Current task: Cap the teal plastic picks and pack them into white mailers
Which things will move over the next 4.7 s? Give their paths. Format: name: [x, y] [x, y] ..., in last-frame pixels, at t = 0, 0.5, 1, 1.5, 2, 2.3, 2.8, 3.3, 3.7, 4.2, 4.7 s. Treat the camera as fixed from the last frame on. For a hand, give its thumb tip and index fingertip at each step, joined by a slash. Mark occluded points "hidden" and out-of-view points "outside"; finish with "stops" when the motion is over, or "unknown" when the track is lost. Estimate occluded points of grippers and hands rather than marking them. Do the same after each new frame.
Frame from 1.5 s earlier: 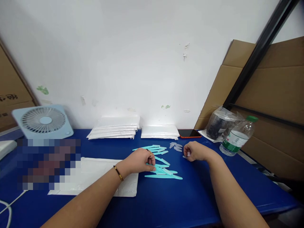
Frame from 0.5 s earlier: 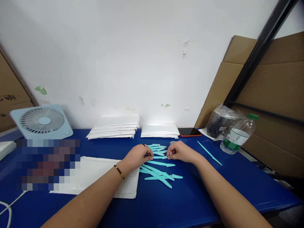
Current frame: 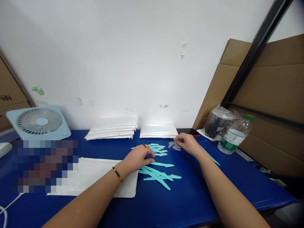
left hand: [154, 161]/[154, 158] [151, 157]/[149, 161] [150, 159]/[149, 161] [153, 157]/[152, 155] [154, 165]/[152, 167] [152, 149]/[151, 152] [149, 147]/[149, 149] [148, 147]/[148, 150] [152, 173]/[152, 167] [153, 150]/[150, 151] [152, 148]/[148, 148]
right hand: [176, 142]/[174, 142] [174, 154]/[173, 154] [173, 158]/[172, 158] [176, 144]/[173, 144] [178, 154]/[173, 153] [174, 140]/[173, 137] [174, 137]/[174, 139] [173, 138]/[171, 139] [177, 149]/[174, 150] [175, 137]/[176, 136] [170, 139]/[171, 140]

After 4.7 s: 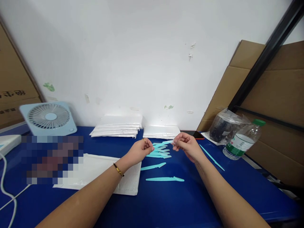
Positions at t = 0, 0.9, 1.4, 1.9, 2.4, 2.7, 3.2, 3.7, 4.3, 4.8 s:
bunch of teal plastic picks: [159, 151] [159, 151] [159, 151] [159, 151] [159, 151] [159, 151] [159, 151] [159, 151] [163, 154] [179, 158]
teal plastic pick: [165, 179] [165, 179] [165, 179] [165, 179] [169, 165] [162, 147] [162, 147] [160, 149] hidden hidden
teal plastic pick: [152, 167] [160, 154] [161, 150] [156, 150] hidden hidden hidden hidden hidden hidden
left hand: [155, 148]/[152, 148] [157, 156]/[156, 158] [160, 152]/[158, 154] [158, 154]/[158, 150] [161, 165]/[162, 166] [156, 150]/[155, 152] [155, 149]/[154, 151] [156, 151]/[155, 153] [155, 160]/[157, 149] [167, 159]/[167, 152]
right hand: [174, 141]/[175, 141] [177, 142]/[177, 144] [178, 144]/[175, 142] [177, 142]/[173, 139] [175, 146]/[176, 146] [178, 141]/[177, 139] [176, 147]/[177, 145] [172, 152]/[173, 149] [168, 163]/[162, 144] [176, 157]/[172, 151]

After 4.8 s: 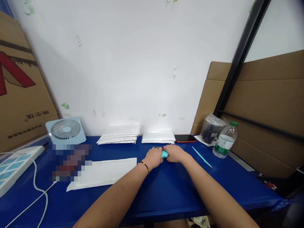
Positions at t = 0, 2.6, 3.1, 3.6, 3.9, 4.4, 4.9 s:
white bubble mailer: [105, 173] [105, 173] [105, 173] [105, 173] [106, 174] [141, 158] [149, 182]
bunch of teal plastic picks: [164, 154] [168, 195] hidden hidden [218, 217] [194, 222] [198, 220]
left hand: [161, 159]/[162, 154] [176, 180]/[172, 180] outside unknown

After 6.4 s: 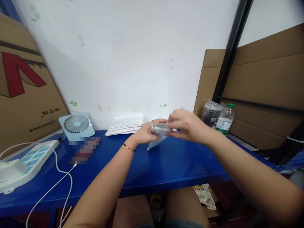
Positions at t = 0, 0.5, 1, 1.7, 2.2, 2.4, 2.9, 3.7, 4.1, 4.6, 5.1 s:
white bubble mailer: [158, 134] [163, 161] [160, 158] [164, 119] [165, 122] stops
white bubble mailer: [126, 120] [126, 120] [126, 120] [126, 120] [126, 120] [125, 118] [138, 130] [141, 122] [140, 121] [139, 125] [143, 124]
left hand: [160, 140]/[167, 129] [168, 196]/[167, 181] [165, 182]/[168, 180] [150, 166]/[145, 149] [147, 159]/[143, 148] [129, 134]/[137, 137] [132, 121]/[134, 121] [145, 116]/[140, 112] [150, 119]/[141, 112] [142, 119]/[136, 116] [148, 122]/[140, 116]
right hand: [168, 135]/[170, 134] [180, 182]/[177, 180] [172, 182]/[169, 176] [173, 117]/[178, 118] [140, 117]/[142, 119] [136, 115]/[138, 114] [148, 137]/[150, 134] [158, 131]/[153, 132] [157, 132]/[155, 137] [170, 130]/[174, 137] [164, 134]/[167, 139]

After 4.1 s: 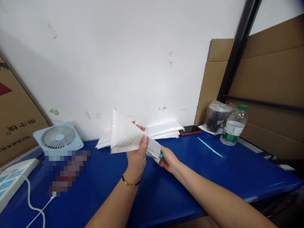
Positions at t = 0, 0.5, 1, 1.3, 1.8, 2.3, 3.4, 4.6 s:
white bubble mailer: [134, 137] [133, 139] [138, 140] [131, 137] [127, 138] [107, 136] [114, 162] [114, 161]
bunch of teal plastic picks: [161, 155] [166, 152] [164, 159] [162, 160] [164, 160] [164, 160] [168, 164] [168, 164]
left hand: [146, 136]/[135, 125] [136, 133]/[129, 128] [144, 138]/[134, 129] [133, 131]/[126, 127] [122, 130]/[124, 128] [97, 130]/[107, 125] [136, 154]/[141, 147] [156, 151]/[155, 152]
right hand: [156, 144]/[155, 150] [172, 140]/[177, 148] [166, 144]/[169, 149] [162, 147]/[161, 147] [151, 157]/[151, 152] [157, 161]/[154, 157] [168, 153]/[166, 153] [163, 154]/[163, 152]

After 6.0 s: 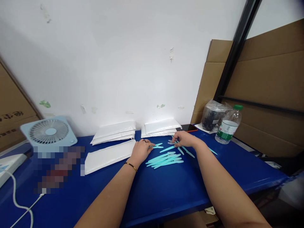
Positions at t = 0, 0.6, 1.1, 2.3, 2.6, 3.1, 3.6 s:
left hand: [153, 148]/[155, 145] [155, 145]/[156, 146] [150, 146]/[151, 143] [157, 150]/[156, 152] [154, 149]/[153, 147] [155, 153]/[153, 155] [154, 147]/[152, 142]
right hand: [175, 145]/[173, 143] [167, 149]/[166, 146] [171, 151]/[171, 150] [168, 151]/[169, 149] [171, 152]/[171, 149] [171, 150]/[172, 148] [175, 159]/[173, 155]

